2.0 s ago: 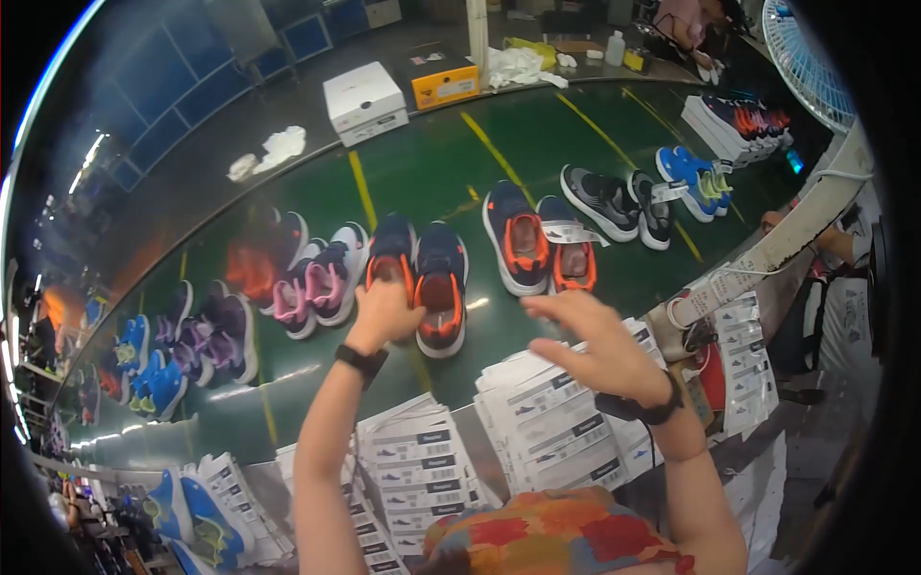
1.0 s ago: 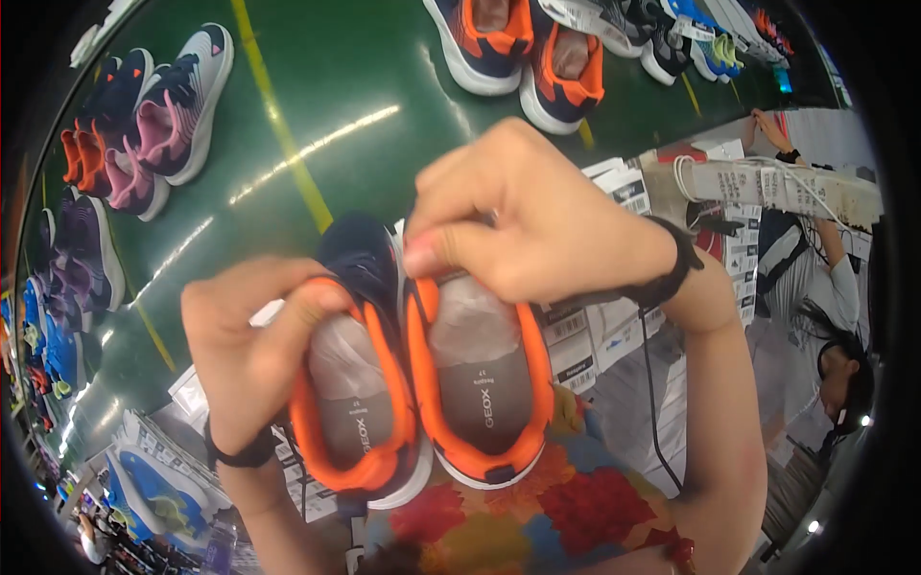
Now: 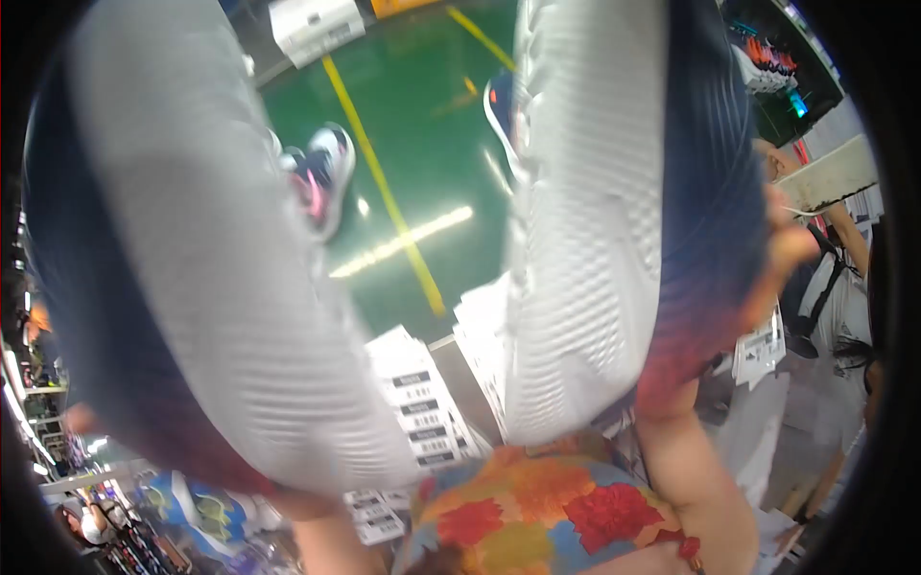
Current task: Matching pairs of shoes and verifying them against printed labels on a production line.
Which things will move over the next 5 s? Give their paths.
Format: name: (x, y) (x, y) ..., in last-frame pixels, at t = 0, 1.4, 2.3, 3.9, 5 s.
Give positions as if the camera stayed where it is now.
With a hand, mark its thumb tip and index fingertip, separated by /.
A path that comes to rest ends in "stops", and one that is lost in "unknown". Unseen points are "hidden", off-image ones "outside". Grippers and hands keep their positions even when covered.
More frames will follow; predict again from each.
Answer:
navy and orange sneaker: (202, 273) (413, 190) (422, 159) (475, 160) (475, 160)
navy and orange sneaker: (633, 216) (503, 163) stops
navy, pale blue and pink sneaker: (245, 234) (245, 234) (245, 234) (386, 459) (293, 371)
navy, pale blue and pink sneaker: (322, 180) (322, 180) (322, 180) (464, 423) (458, 329)
barcode shoe label: hidden (533, 319) (490, 120) hidden (567, 103)
left hand: (158, 447)/(124, 329) (523, 417)/(522, 379) (474, 215)/(460, 183) (333, 398)/(337, 400) (255, 510)/(210, 464)
right hand: (689, 228)/(712, 165) (574, 297)/(578, 299) (505, 117)/(548, 85) (375, 373)/(385, 372) (445, 414)/(442, 296)

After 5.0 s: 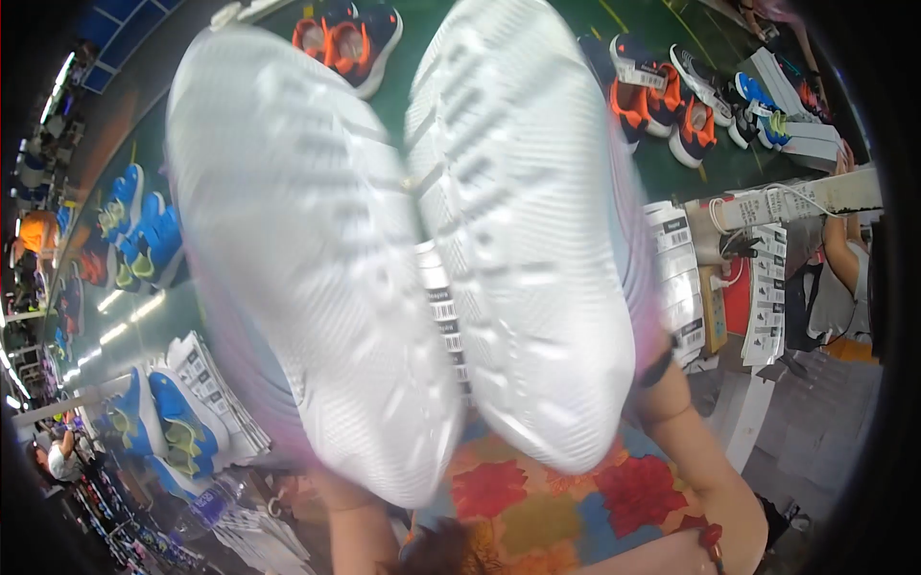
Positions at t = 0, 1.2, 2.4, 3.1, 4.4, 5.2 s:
navy, pale blue and pink sneaker: (309, 273) (269, 496) hidden hidden hidden hidden
navy, pale blue and pink sneaker: (525, 230) (285, 463) hidden hidden hidden hidden
navy and orange sneaker: (314, 34) (314, 34) (314, 34) (428, 303) (407, 215) (488, 132)
navy and orange sneaker: (363, 46) (363, 46) (476, 107) (518, 268) (568, 190) (580, 119)
left hand: (251, 421)/(201, 358) (285, 565)/(271, 559) (366, 218)/(347, 170) (411, 274)/(409, 255) (350, 263)/(380, 222) (526, 216)/(516, 171)
right hand: (554, 276)/(559, 161) (539, 284)/(519, 249) (458, 166)/(461, 137) (476, 261)/(464, 246) (628, 227)/(567, 192) (610, 222)/(616, 196)

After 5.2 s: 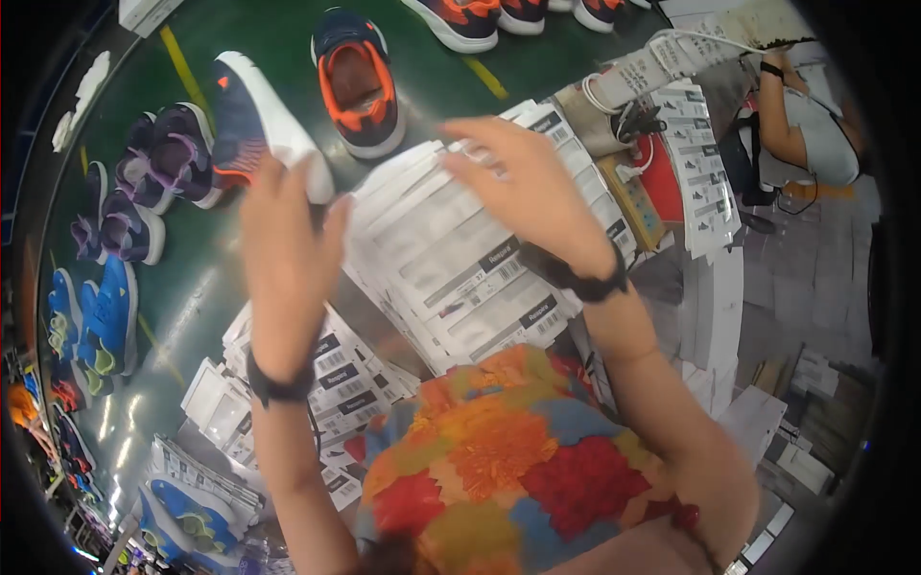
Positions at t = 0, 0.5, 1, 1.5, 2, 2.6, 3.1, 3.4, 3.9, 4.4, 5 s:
navy and orange sneaker: (263, 126) (263, 126) (263, 126) (263, 126) (263, 126) (263, 126) (263, 126) (307, 46) (394, 34) stops
dark purple sneaker: (148, 161) (148, 161) (148, 161) (148, 161) (148, 161) (148, 161) (148, 161) (148, 161) (148, 161) (191, 105) (293, 398)
dark purple sneaker: (187, 152) (187, 152) (187, 152) (187, 152) (187, 152) (187, 152) (187, 152) (187, 152) (223, 96) (236, 64) (338, 363)
dark purple sneaker: (89, 213) (89, 213) (89, 213) (89, 213) (89, 213) (89, 213) (89, 213) (89, 213) (89, 213) (117, 238) (117, 309)
dark purple sneaker: (132, 227) (132, 227) (132, 227) (132, 227) (132, 227) (132, 227) (132, 227) (132, 227) (132, 227) (161, 179) (147, 287)
blue and lime sneaker: (112, 323) (112, 323) (112, 323) (112, 323) (112, 323) (112, 323) (112, 323) (128, 287) (94, 319) (96, 327) (96, 327)
blue and lime sneaker: (89, 342) (89, 342) (89, 342) (89, 342) (89, 342) (89, 342) (89, 342) (89, 342) (80, 363) (93, 362) (93, 362)
barcode shoe label: (478, 280) (477, 277) (621, 146) (398, 13) hidden hidden outside outside hidden hidden hidden
left hand: (350, 203)/(319, 159) (461, 198)/(453, 217) (459, 253)/(450, 234) (348, 427)/(295, 413) (333, 440)/(285, 430) (303, 431)/(227, 438) (253, 444)/(185, 432) (150, 327)/(110, 303) (101, 274)/(74, 254) (192, 211)/(166, 184) (331, 442)/(263, 405)
right hand: (448, 170)/(451, 131) (527, 272)/(526, 255) (625, 163)/(621, 129) (416, 37)/(429, 27) (362, 390)/(326, 325) (227, 375)/(225, 377) (259, 235)/(223, 202) (333, 103)/(296, 76) (237, 146)/(201, 112) (204, 151)/(209, 106) (392, 465)/(371, 439)

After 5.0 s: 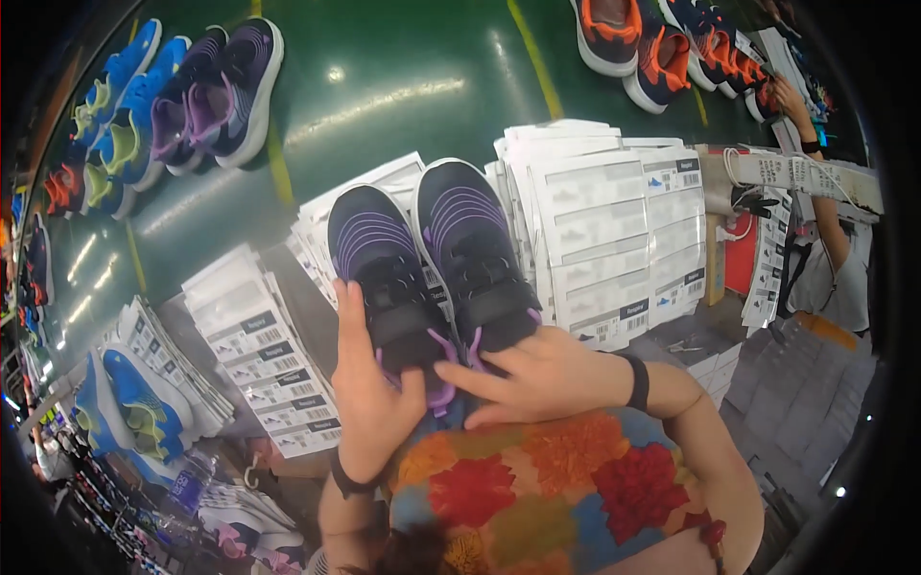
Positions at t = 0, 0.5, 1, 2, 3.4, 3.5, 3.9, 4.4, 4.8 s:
dark purple sneaker: (386, 295) (415, 328) (413, 331) (398, 144) (548, 39) stops
dark purple sneaker: (478, 273) (494, 302) (501, 300) (572, 142) (529, 60) stops
bundle of white label sheets: hidden hidden hidden hidden (446, 330) (457, 337) (473, 347) (487, 373) (469, 370)
left hand: (415, 360)/(356, 287) (407, 311)/(380, 286) (364, 259)/(362, 259) (356, 138)/(328, 88) (383, 362)/(394, 340) (398, 382)/(409, 361) (401, 389)/(403, 357) (451, 426)/(416, 387) (409, 382)/(379, 359)
right hand: (479, 405)/(476, 368) (477, 274)/(477, 248) (448, 236)/(448, 232) (611, 154)/(604, 82) (520, 360)/(499, 319) (528, 346)/(506, 296) (466, 209)/(448, 187) (487, 267)/(486, 254) (478, 304)/(456, 271)

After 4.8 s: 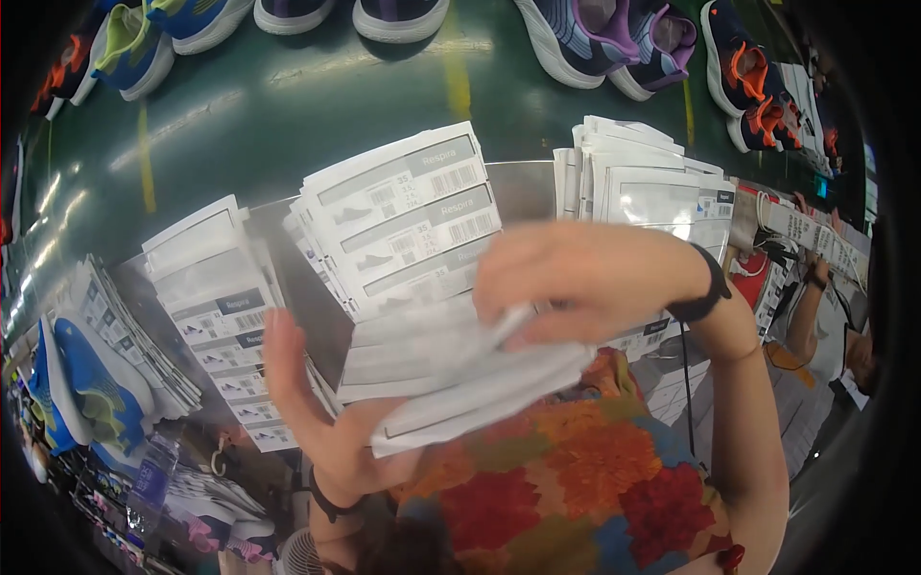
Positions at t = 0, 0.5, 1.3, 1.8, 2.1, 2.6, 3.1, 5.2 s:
dark purple sneaker: (295, 14) (295, 14) (295, 14) (295, 14) (295, 14) (295, 14) (295, 14) outside
dark purple sneaker: (400, 19) (400, 19) (400, 19) (400, 19) (400, 19) (400, 19) (400, 19) outside
sheet of purple-shoe barcode labels: hidden hidden (393, 256) (392, 244) (474, 75) (630, 308) (577, 378) (436, 303)
bundle of white label sheets: (475, 388) (474, 373) (479, 359) (482, 362) (451, 329) hidden hidden (431, 307)
barcode shoe label: hidden hidden hidden hidden (454, 115) (615, 375) (639, 522) hidden
left hand: (415, 412)/(380, 389) (432, 424)/(415, 390) (448, 435)/(416, 411) (445, 414)/(407, 389) (389, 371)/(376, 344) (389, 200)/(385, 54) (307, 263)/(440, 146) (346, 316)/(286, 302)
right hand: (510, 330)/(485, 283) (515, 219)/(493, 199) (548, 307)/(515, 229) (466, 194)/(464, 187) (633, 15)/outside (772, 182)/(784, 47) (688, 350)/(773, 341) outside

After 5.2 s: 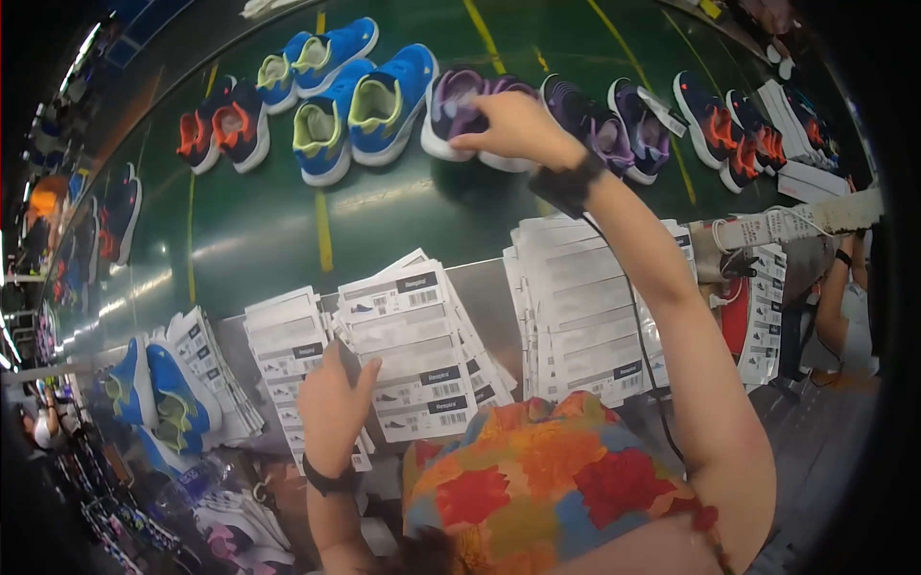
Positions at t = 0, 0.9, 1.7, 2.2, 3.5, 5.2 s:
dark purple sneaker: (453, 115) (413, 362) (407, 330) (284, 208) (518, 159) (518, 159)
dark purple sneaker: (508, 122) (478, 347) (483, 315) (588, 179) (573, 144) (573, 144)
bundle of white label sheets: (432, 367) hidden hidden hidden (409, 358) (467, 447)
left hand: (373, 367)/(337, 357) (400, 331)/(391, 314) (410, 333)/(382, 312) (158, 521)/(149, 464) (387, 368)/(345, 329) (423, 463)/(422, 446)
right hand: (458, 145)/(472, 120) (445, 303)/(446, 294) (461, 335)/(471, 293) (745, 264)/(690, 180) (459, 346)/(437, 323) (474, 367)/(451, 361)

